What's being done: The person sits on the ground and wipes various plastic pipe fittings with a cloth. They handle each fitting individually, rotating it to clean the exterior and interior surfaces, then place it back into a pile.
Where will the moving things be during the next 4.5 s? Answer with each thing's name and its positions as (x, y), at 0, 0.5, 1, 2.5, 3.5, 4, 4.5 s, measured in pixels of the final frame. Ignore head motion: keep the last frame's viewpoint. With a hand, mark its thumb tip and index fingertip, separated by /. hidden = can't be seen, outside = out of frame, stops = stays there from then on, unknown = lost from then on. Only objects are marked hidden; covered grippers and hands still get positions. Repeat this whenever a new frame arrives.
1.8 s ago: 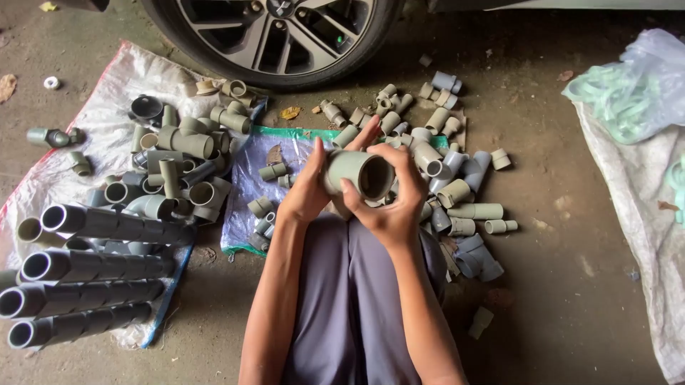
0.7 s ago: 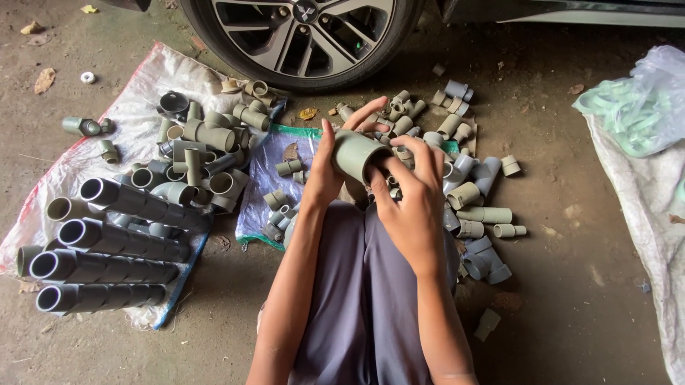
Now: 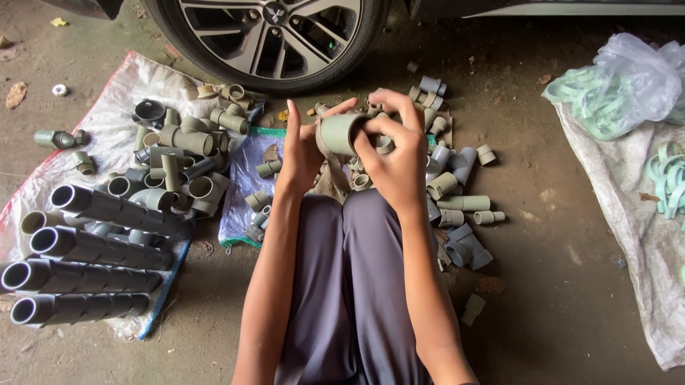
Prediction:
large grey-green pipe coupling: (341, 135) (352, 99) (343, 121) (339, 123) (343, 128) (334, 129) (332, 132)
beige cloth rag: (335, 173) (345, 161) (350, 157) (409, 86) hidden hidden (609, 280)
left hand: (285, 105)/(355, 130) (311, 120)/(323, 90) (362, 141)/(329, 83) (363, 144)/(327, 86) (365, 154)/(333, 95) (350, 152)/(324, 96) (344, 161)/(327, 106)
right hand: (360, 133)/(361, 140) (366, 84)/(368, 103) (358, 103)/(353, 116) (463, 83)/(456, 90) unknown

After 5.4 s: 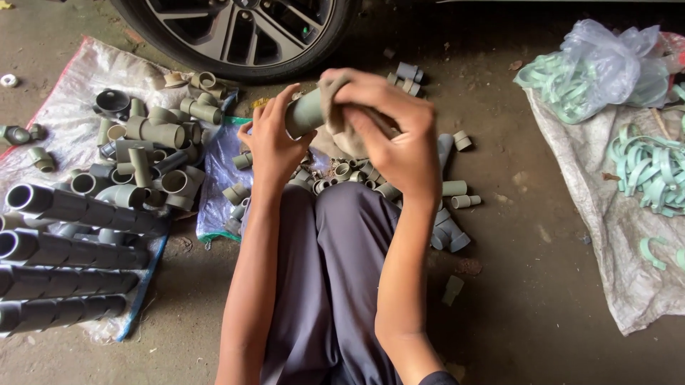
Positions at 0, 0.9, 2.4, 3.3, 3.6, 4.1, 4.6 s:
large grey-green pipe coupling: (308, 111) (310, 128) (306, 124) (296, 116) (299, 117) (312, 120) (320, 78)
beige cloth rag: (351, 123) (338, 138) (327, 127) (310, 126) (316, 130) (322, 145) (325, 122)
left hand: (310, 137)/(301, 87) (301, 153)/(304, 76) (289, 139)/(308, 78) (300, 139)/(278, 65) (297, 138)/(292, 73) (274, 138)/(316, 81) (343, 126)/(302, 74)
right hand: (344, 105)/(334, 97) (367, 95)/(350, 85) (330, 70)/(323, 71) (307, 94)/(299, 90) (311, 90)/(305, 92) (326, 90)/(332, 107) (350, 75)/(326, 80)

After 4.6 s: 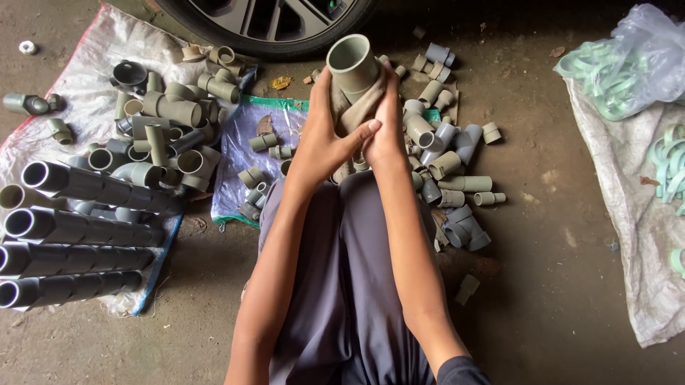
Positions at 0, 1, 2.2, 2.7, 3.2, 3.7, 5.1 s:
large grey-green pipe coupling: (353, 66) (367, 91) (364, 113) (379, 111) (374, 106) (367, 100) (335, 108)
beige cloth rag: (355, 115) (351, 127) (341, 138) (368, 121) (369, 108) (352, 119) (315, 130)
left hand: (377, 122)/(334, 61) (368, 124)/(347, 93) (330, 102)/(333, 112) (355, 117)/(358, 127) (350, 134)/(348, 149) (351, 112)/(351, 84) (284, 103)/(308, 89)
right hand: (386, 63)/(358, 68) (370, 70)/(367, 66) (362, 83)/(357, 109) (384, 81)/(380, 98) (423, 71)/(400, 76) (386, 72)/(368, 91) (341, 114)/(338, 92)

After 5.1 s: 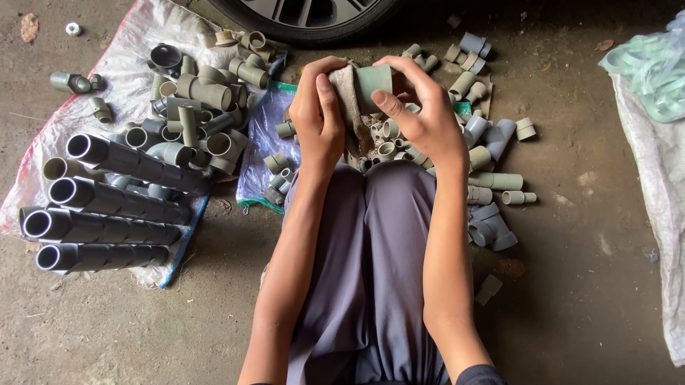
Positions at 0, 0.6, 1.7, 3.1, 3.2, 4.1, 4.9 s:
large grey-green pipe coupling: (369, 87) (359, 82) (377, 93) (410, 91) (404, 87) (393, 88) (387, 86)
beige cloth rag: (348, 109) (335, 109) (336, 106) (372, 111) (369, 110) (357, 108) (352, 102)
left hand: (318, 79)/(343, 66) (299, 75)/(335, 62) (301, 70)/(338, 59) (392, 109)/(384, 70) (386, 102)/(380, 65) (379, 102)/(365, 64) (372, 93)/(362, 62)
right hand: (376, 93)/(373, 71) (343, 107)/(363, 59) (343, 125)/(390, 47) (404, 115)/(410, 53) (409, 107)/(426, 46) (405, 66)/(397, 71) (394, 86)/(404, 44)

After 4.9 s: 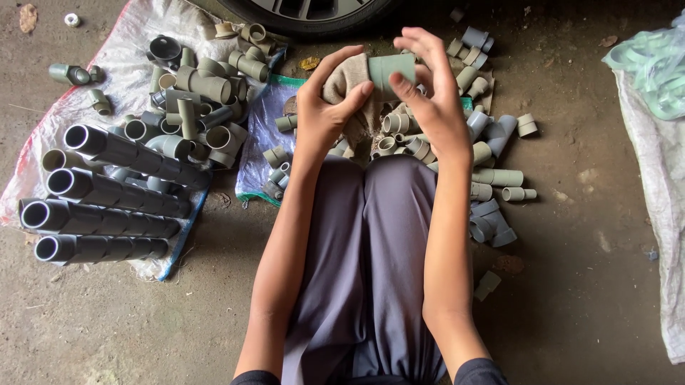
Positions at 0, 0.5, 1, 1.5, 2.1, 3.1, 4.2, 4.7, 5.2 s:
large grey-green pipe coupling: (386, 77) (387, 83) (380, 77) (376, 69) (403, 79) (287, 138) (146, 110) stops
beige cloth rag: (351, 93) (355, 98) (345, 98) (345, 103) (370, 112) (137, 292) (243, 224) (481, 97) hidden
left hand: (371, 84)/(361, 52) (371, 82)/(364, 58) (356, 74)/(351, 46) (350, 72)/(350, 54) (389, 123)/(381, 75) (125, 310)/(145, 297) (148, 311)/(151, 273) (297, 135)/(380, 53) unknown
right hand: (393, 77)/(404, 34) (399, 69)/(411, 81) (390, 71)/(404, 68) (379, 89)/(395, 53) (437, 58)/(408, 90) (230, 145)/(256, 133) (305, 186)/(289, 171) (510, 120)/(521, 98) unknown

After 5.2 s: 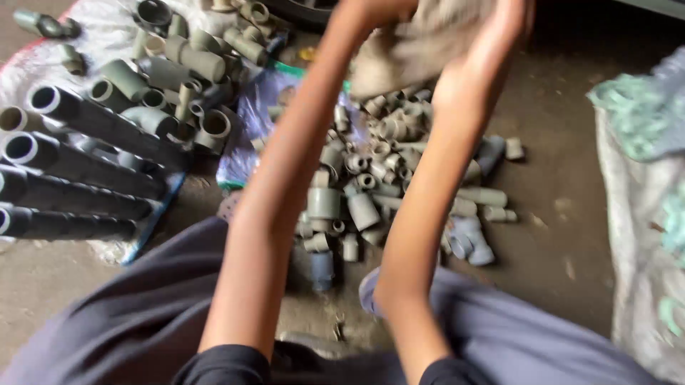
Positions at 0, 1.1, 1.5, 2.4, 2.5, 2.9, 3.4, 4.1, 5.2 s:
beige cloth rag: hidden (455, 69) (468, 94) (454, 95) (453, 102) (459, 127) (503, 131) (462, 103) (492, 79)
small grey threaded pipe adapter: hidden (339, 111) (339, 111) (308, 121) (308, 121) (388, 30) (490, 64) (413, 114) (420, 118)

